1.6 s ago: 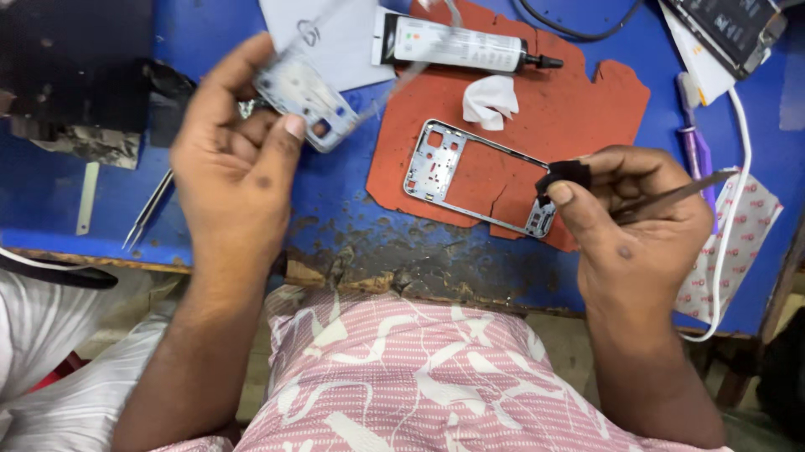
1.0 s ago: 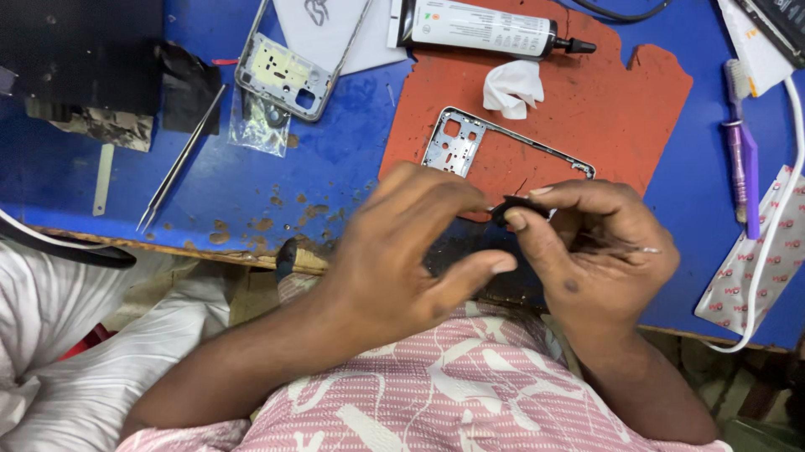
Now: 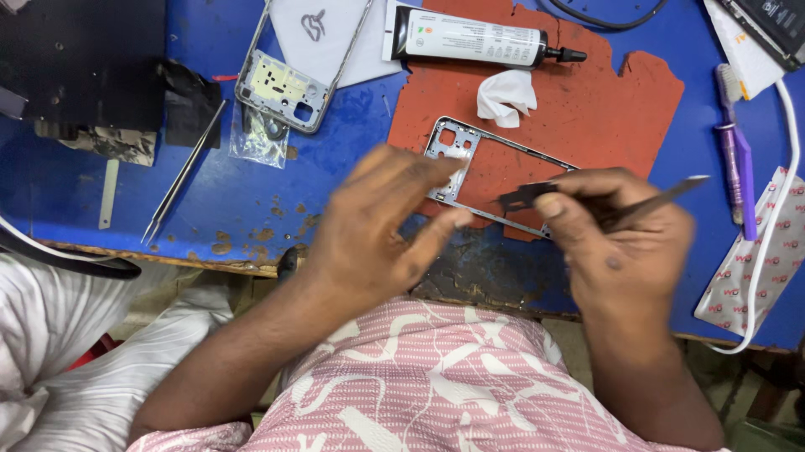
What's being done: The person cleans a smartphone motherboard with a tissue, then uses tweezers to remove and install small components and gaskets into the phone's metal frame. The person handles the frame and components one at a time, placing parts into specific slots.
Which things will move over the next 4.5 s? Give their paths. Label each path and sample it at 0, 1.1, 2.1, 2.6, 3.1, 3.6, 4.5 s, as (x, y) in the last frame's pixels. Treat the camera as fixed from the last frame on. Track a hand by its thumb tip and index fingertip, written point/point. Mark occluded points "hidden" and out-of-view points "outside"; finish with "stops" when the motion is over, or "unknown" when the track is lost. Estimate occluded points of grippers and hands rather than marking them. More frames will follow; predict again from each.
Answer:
silver phone frame: (503, 178) (545, 160) (497, 172) (502, 168) (510, 164) stops
small black adhesive sheet: (526, 197) (577, 197) (467, 180) (462, 165) (462, 155) (462, 168) (461, 169)
flat-handled steel tweezers: (652, 205) (733, 222) (556, 224) (546, 186) (538, 176) (543, 191) (549, 184)
left hand: (466, 221)/(460, 165) (456, 118)/(455, 147) (436, 122)/(455, 140) (439, 120)/(458, 136) stops
right hand: (546, 200)/(556, 196) (605, 191)/(628, 177) (485, 181)/(506, 168) (479, 160)/(494, 142) (472, 155)/(493, 140) (485, 161)/(490, 151) (487, 158)/(488, 148)

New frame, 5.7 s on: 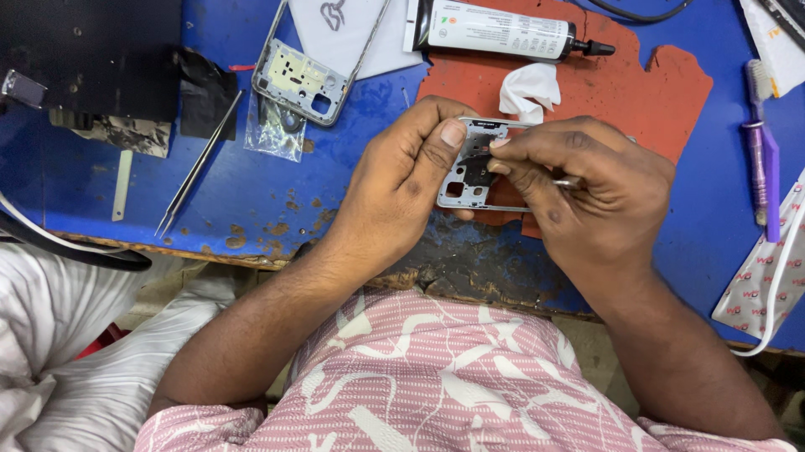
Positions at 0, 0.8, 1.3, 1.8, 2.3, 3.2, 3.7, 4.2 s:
silver phone frame: (533, 168) (540, 164) (543, 166) (547, 166) (554, 169) (562, 153) stops
small black adhesive sheet: (478, 169) (482, 156) (482, 156) (487, 159) stops
flat-handled steel tweezers: (566, 183) (533, 206) (531, 214) (534, 214) (553, 217) (574, 170) (554, 173) (590, 148)
left hand: (456, 127)/(481, 135) (475, 153)/(483, 131) (475, 155)/(483, 133) (481, 157)/(491, 142) (481, 154)/(482, 157) (485, 143)/(479, 158) (487, 181)/(469, 183) (489, 180)/(473, 182)
right hand: (506, 157)/(510, 153) (490, 163)/(496, 127) (488, 169)/(504, 137) (489, 160)/(504, 129) (504, 160)/(533, 150) (515, 174)/(510, 164) (512, 180)/(514, 179) (523, 162)/(522, 150)

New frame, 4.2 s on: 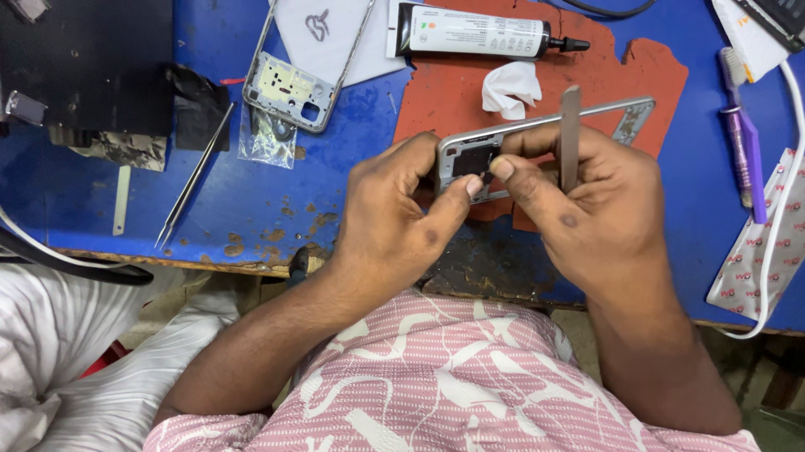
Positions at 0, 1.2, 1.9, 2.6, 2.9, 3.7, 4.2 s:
silver phone frame: (543, 148) (512, 169) (515, 191) (527, 201) stops
flat-handled steel tweezers: (569, 144) (653, 249) (553, 154) (630, 153) (604, 165) (599, 174) (619, 177)
left hand: (471, 181)/(456, 184) (437, 139)/(438, 185) (453, 207)/(476, 164) (454, 209)/(471, 165) (458, 208)/(475, 161) (463, 208)/(479, 160) (467, 218)/(484, 166)
right hand: (503, 162)/(502, 149) (574, 182)/(576, 159) (520, 151)/(525, 135) (696, 119)/(609, 153) (531, 161)/(545, 146) (517, 161)/(536, 152) (571, 174)/(580, 168)

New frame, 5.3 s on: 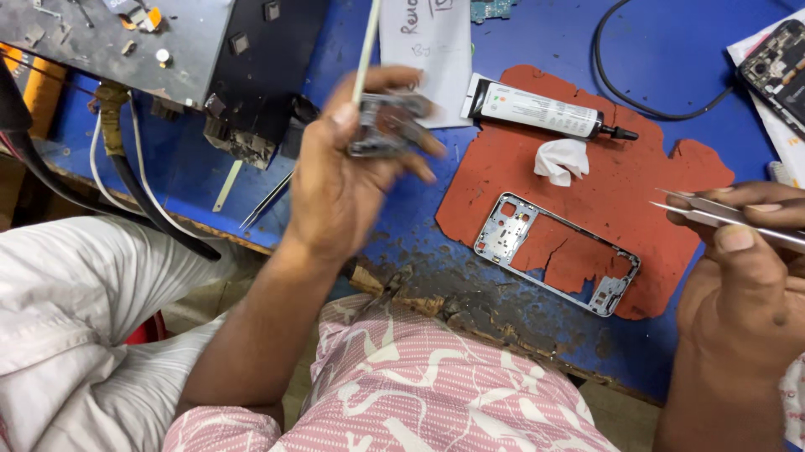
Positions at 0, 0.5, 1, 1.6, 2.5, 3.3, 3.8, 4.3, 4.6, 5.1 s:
silver phone frame with orange flex cable: (402, 63) (567, 127) (579, 147) (567, 148) (560, 154) (562, 151) (564, 164) (503, 132) (407, 115) (457, 159)
silver phone frame: (556, 255) (556, 255) (556, 255) (556, 255) (556, 255) (556, 255) (556, 255) (556, 255) (556, 255) (593, 219)
flat-handled steel tweezers: (742, 223) (724, 249) (677, 301) (643, 339) (637, 344) (612, 353) (601, 350) (794, 267) (794, 272) (795, 278)
left hand: (364, 110)/(407, 87) (468, 162)/(544, 184) (481, 172)/(560, 198) (479, 185)/(556, 204) (473, 191)/(550, 214) (473, 199)/(551, 214) (481, 206)/(561, 219) (412, 160)/(493, 181) (366, 173)/(404, 167) (400, 196)/(425, 165)
right hand: (728, 230)/(746, 231) (680, 249)/(704, 231) (602, 277)/(650, 264) (555, 298)/(626, 288) (555, 311)/(622, 303) (538, 309)/(591, 300) (543, 306)/(586, 298) outside (617, 294)/(636, 258) (604, 269)/(639, 206)

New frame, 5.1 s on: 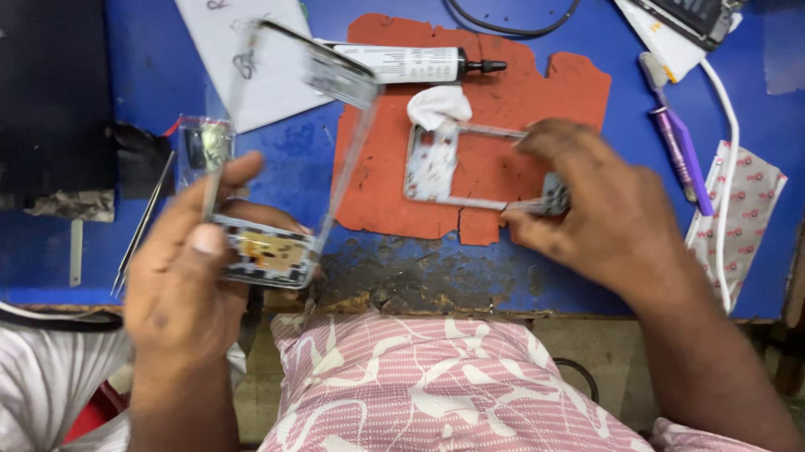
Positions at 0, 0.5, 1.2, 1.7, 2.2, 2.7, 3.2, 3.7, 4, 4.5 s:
silver phone frame with orange flex cable: (292, 157) (450, 224) (461, 214) (458, 207) stops
silver phone frame: (488, 168) (512, 127) stops
flat-handled steel tweezers: (676, 189) (683, 189) (673, 206) (642, 217) (504, 273) (488, 284) (482, 289) (429, 304) (474, 296) (471, 275)
left hand: (219, 229)/(260, 173) (407, 216)/(413, 178) (408, 268)/(398, 173) (415, 262)/(399, 165) (402, 256)/(377, 153) (400, 251)/(370, 152) stops
right hand: (506, 221)/(522, 145) (647, 182)/(659, 160) (687, 227)/(673, 222) (613, 242)/(641, 231) (446, 251)/(467, 235) (437, 271)/(440, 246) (434, 268)/(439, 247) (416, 270)/(424, 246) (424, 250)/(430, 232) (423, 250)/(447, 240)

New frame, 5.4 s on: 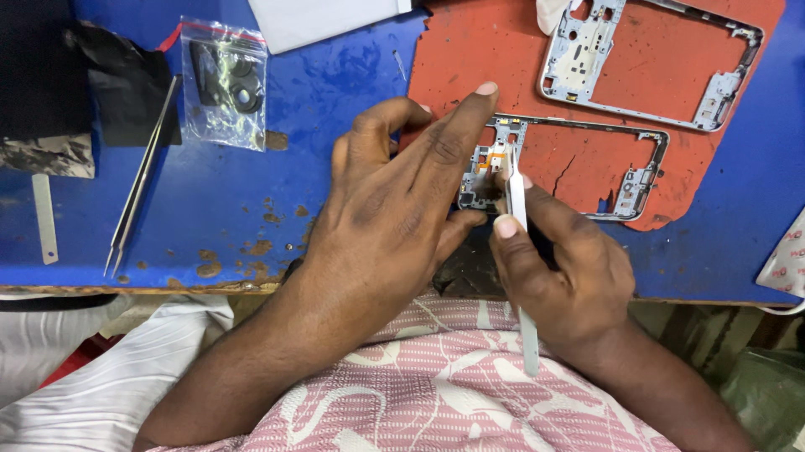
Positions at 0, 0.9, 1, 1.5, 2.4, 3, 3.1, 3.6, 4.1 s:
flat-handled steel tweezers: (522, 257) (568, 263) (570, 261) (569, 264) (575, 265) (552, 265) (550, 267) (561, 262) (639, 243)
left hand: (480, 223)/(487, 87) (483, 225)/(490, 85) (484, 224)/(489, 85) (485, 225)/(489, 87) (482, 228)/(486, 89) (484, 225)/(488, 90) (484, 227)/(490, 90) (483, 228)/(491, 96) (481, 230)/(498, 120)
right hand: (493, 217)/(505, 194) (502, 219)/(543, 215) (504, 219)/(546, 217) (500, 220)/(535, 217) (506, 217)/(549, 215) (495, 223)/(529, 220) (490, 225)/(524, 222) (505, 216)/(545, 216) (562, 198)/(599, 191)

